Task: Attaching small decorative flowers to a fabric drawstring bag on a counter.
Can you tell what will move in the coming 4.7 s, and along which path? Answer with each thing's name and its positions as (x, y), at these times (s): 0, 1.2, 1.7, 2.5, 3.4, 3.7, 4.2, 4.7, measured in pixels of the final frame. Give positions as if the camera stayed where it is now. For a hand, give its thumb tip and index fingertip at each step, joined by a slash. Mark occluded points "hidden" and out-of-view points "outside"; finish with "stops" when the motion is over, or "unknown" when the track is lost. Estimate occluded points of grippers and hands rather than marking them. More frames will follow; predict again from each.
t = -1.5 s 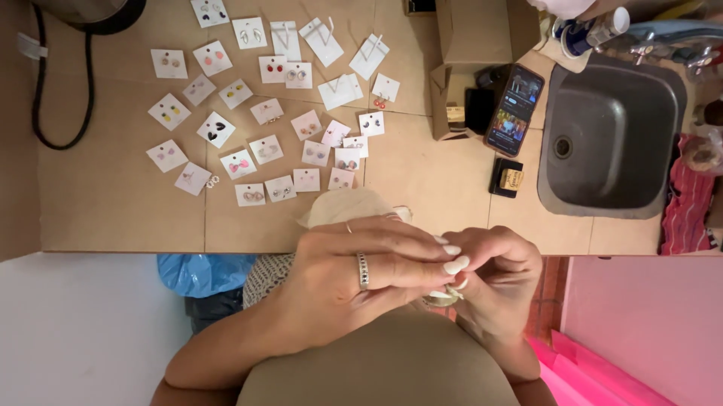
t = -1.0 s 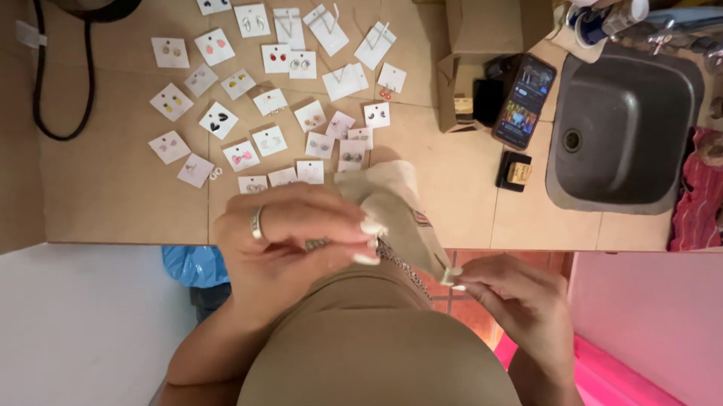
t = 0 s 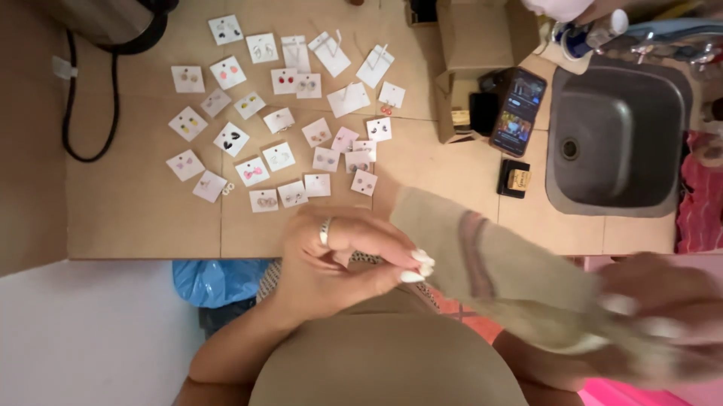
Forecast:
cream cloth with red and blue stripes: (514, 276) (418, 218) (414, 218) (416, 219) (427, 208) (439, 213) (446, 220) (446, 222)
small pale decorative flower: (426, 267) hidden hidden hidden hidden hidden hidden (468, 297)
left hand: (418, 270)/(415, 260) (476, 296)/(481, 295) (467, 304)/(476, 297) (470, 280)/(492, 265) (470, 278)/(480, 262) (477, 283)/(496, 262) (477, 306)/(491, 271) (476, 317)/(484, 276)
right hand: (704, 353)/(660, 338) (496, 307)/(502, 294) (483, 314)/(498, 303) (495, 298)/(481, 275) (480, 276)/(463, 266) (492, 278)/(469, 271) (487, 287)/(469, 285) (489, 296)/(461, 284)

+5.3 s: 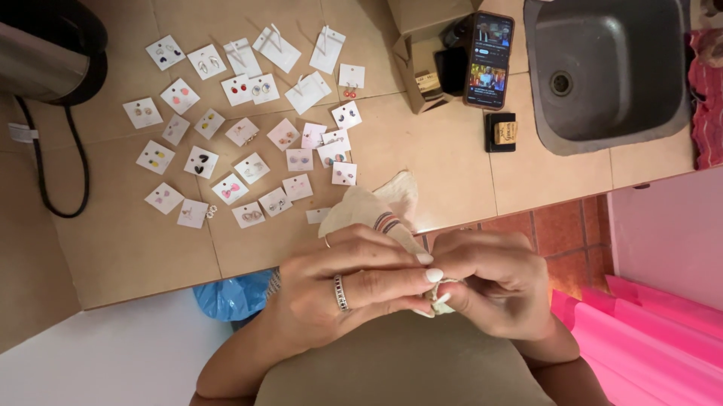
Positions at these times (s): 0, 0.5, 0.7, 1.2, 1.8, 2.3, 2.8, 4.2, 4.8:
cream cloth with red and blue stripes: (387, 223) (384, 221) (376, 222) (360, 221) (361, 226) (367, 235) (372, 234) stops
small pale decorative flower: (416, 298) (416, 296) (408, 298) (393, 296) (389, 299) (397, 308) hidden (394, 297) (398, 298)
left hand: (436, 305)/(434, 271) (428, 310)/(432, 274) (417, 308)/(420, 278) (404, 313)/(390, 284) (400, 315)/(382, 286) (406, 320)/(406, 299) (409, 316)/(406, 296) (394, 310)/(386, 279) (408, 308)/(401, 280)
right hand: (438, 293)/(424, 283) (430, 294)/(418, 284) (427, 292)/(410, 280) (427, 289)/(400, 279) (418, 291)/(395, 277) (414, 301)/(398, 291) (412, 299)/(410, 291) (415, 299)/(402, 300) (408, 292)/(404, 292)

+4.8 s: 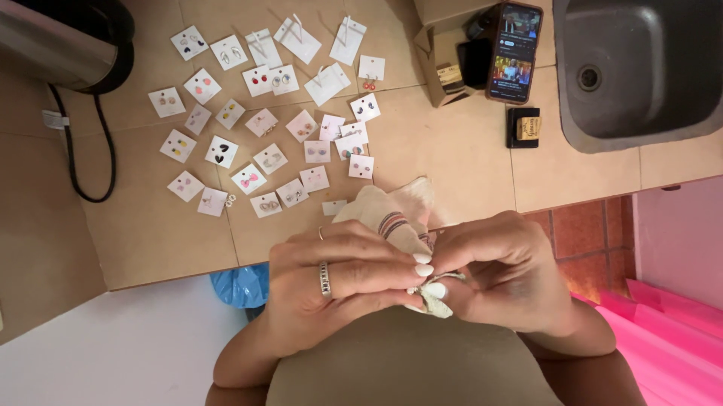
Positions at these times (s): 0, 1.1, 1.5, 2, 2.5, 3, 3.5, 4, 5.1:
cream cloth with red and blue stripes: (393, 224) (404, 230) (407, 227) (407, 223) (406, 224) (407, 223) (398, 221) (404, 222) (411, 228)
left hand: (425, 300)/(418, 271) (429, 313)/(427, 280) (436, 299)/(435, 273) (433, 290)/(434, 266) (422, 310)/(412, 278) (428, 308)/(431, 273) (427, 278)/(429, 266) (428, 283)/(427, 268) (431, 305)/(434, 281)
right hand: (425, 284)/(420, 284) (437, 294)/(429, 288) (435, 281)/(432, 283) (439, 276)/(437, 278) (460, 297)/(443, 293) (442, 288)/(443, 281) (439, 277)/(425, 272) (431, 274)/(426, 273) (430, 286)/(428, 286)

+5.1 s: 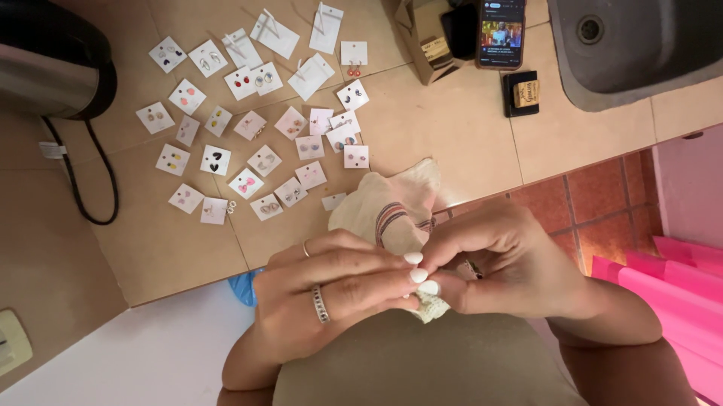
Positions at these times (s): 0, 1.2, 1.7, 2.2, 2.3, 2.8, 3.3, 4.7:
cream cloth with red and blue stripes: (393, 222) (396, 225) (396, 221) (392, 206) (395, 203) (395, 199) (368, 218) (460, 205)
small pale decorative flower: (408, 294) (404, 300) (407, 291) (402, 267) (402, 266) (389, 273) hidden (479, 283)
left hand: (421, 299)/(418, 276) (423, 309)/(411, 277) (419, 296)/(419, 271) (413, 273)/(406, 252) (410, 269)/(402, 253) (402, 279)/(385, 255) (412, 287)/(401, 273) (488, 301)/(476, 266)
right hand: (420, 279)/(417, 279) (421, 289)/(419, 288) (426, 286)/(421, 273) (427, 263)/(424, 253) (425, 257)/(423, 247) (411, 256)/(418, 251) (417, 277)/(402, 265) (542, 291)/(538, 274)

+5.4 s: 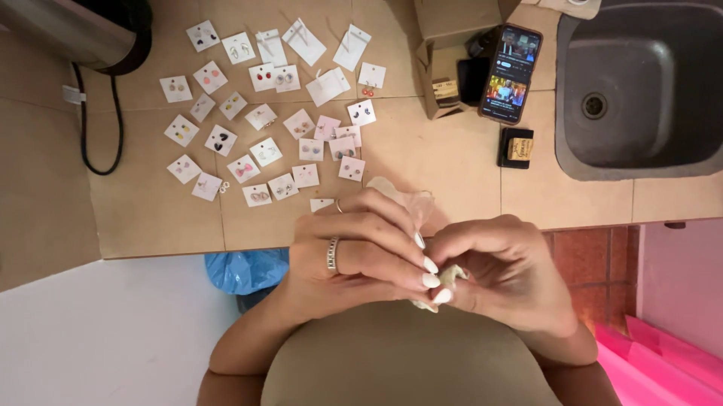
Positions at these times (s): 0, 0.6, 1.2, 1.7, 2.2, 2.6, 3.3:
cream cloth with red and blue stripes: (411, 214) (398, 227) (371, 225) (360, 219) (348, 213) (352, 213) (359, 212)
small pale decorative flower: (407, 294) (412, 297) (375, 272) (355, 260) (359, 273) (366, 275) (368, 271)
left hand: (426, 291)/(429, 277) (411, 292)/(423, 273) (371, 273)/(376, 256) (355, 272)/(355, 248) (360, 279)/(358, 257) (365, 284)/(363, 259) (361, 267)/(367, 254)
right hand: (434, 292)/(429, 272) (423, 284)/(418, 286) (404, 278)/(393, 283) (393, 281)/(379, 282) (376, 273)/(370, 268) (380, 275)/(375, 270) (384, 280)/(378, 266)

